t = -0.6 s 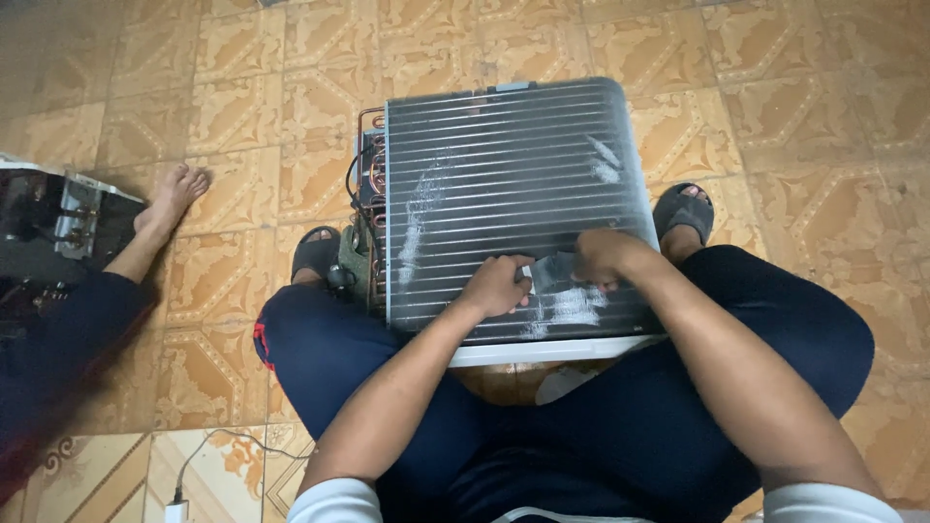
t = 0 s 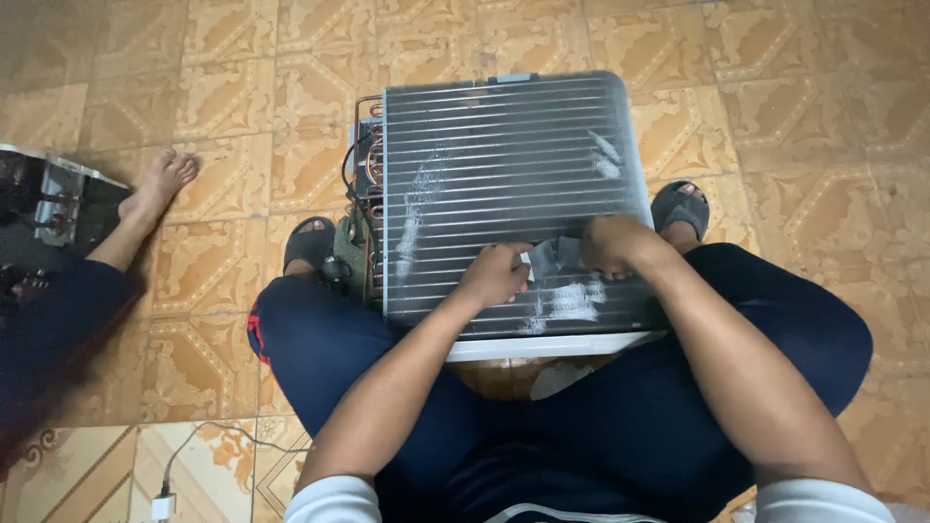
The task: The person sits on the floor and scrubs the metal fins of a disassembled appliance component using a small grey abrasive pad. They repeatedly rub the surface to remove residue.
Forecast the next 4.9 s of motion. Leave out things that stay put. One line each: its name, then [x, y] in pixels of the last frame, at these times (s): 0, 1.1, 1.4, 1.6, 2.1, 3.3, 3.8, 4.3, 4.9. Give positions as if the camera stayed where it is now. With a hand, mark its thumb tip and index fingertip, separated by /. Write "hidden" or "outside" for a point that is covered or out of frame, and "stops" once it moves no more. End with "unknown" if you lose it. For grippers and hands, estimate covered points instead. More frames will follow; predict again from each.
right hand: [602, 266]/[599, 266] [582, 266]/[582, 261] [596, 261]/[600, 264] [594, 265]/[600, 279] [591, 266]/[595, 276] [581, 272]/[585, 279] [601, 263]/[597, 252] [592, 255]/[588, 260] [582, 263]/[581, 265]

